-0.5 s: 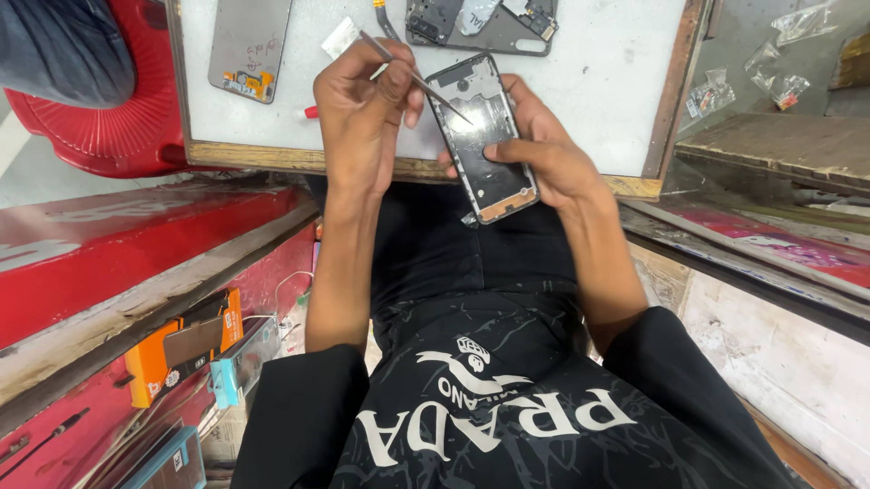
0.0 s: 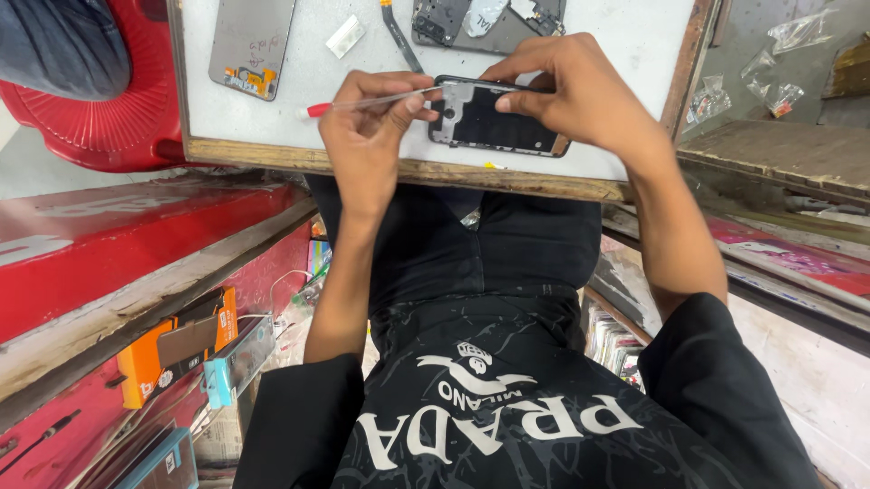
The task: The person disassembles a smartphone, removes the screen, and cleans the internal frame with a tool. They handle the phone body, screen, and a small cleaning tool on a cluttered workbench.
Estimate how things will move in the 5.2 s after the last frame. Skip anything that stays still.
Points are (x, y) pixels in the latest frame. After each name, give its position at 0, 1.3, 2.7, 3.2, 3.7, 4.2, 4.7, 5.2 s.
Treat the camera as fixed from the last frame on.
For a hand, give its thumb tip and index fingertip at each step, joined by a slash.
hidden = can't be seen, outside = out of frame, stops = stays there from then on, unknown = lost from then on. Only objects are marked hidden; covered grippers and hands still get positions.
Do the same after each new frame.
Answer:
black smartphone frame with copper strip: (499, 117) (499, 114) (502, 114) (505, 114) (506, 113) (512, 110) (516, 113) (517, 117)
thin metal tweezers: (385, 99) (395, 121) (420, 114) (448, 111) (476, 107) (505, 104) (532, 100) (532, 102)
left hand: (422, 89)/(409, 80) (416, 109)/(411, 109) (448, 106)/(448, 97) (445, 114)/(443, 102) (442, 111)/(448, 99) (524, 102)/(531, 85) (551, 106)/(558, 93) (551, 110)/(558, 95)
right hand: (505, 108)/(494, 80) (495, 158)/(456, 128) (502, 157)/(459, 133) (500, 156)/(461, 129) (502, 158)/(462, 129) (503, 161)/(500, 141) (541, 148)/(526, 125) (542, 149)/(526, 128)

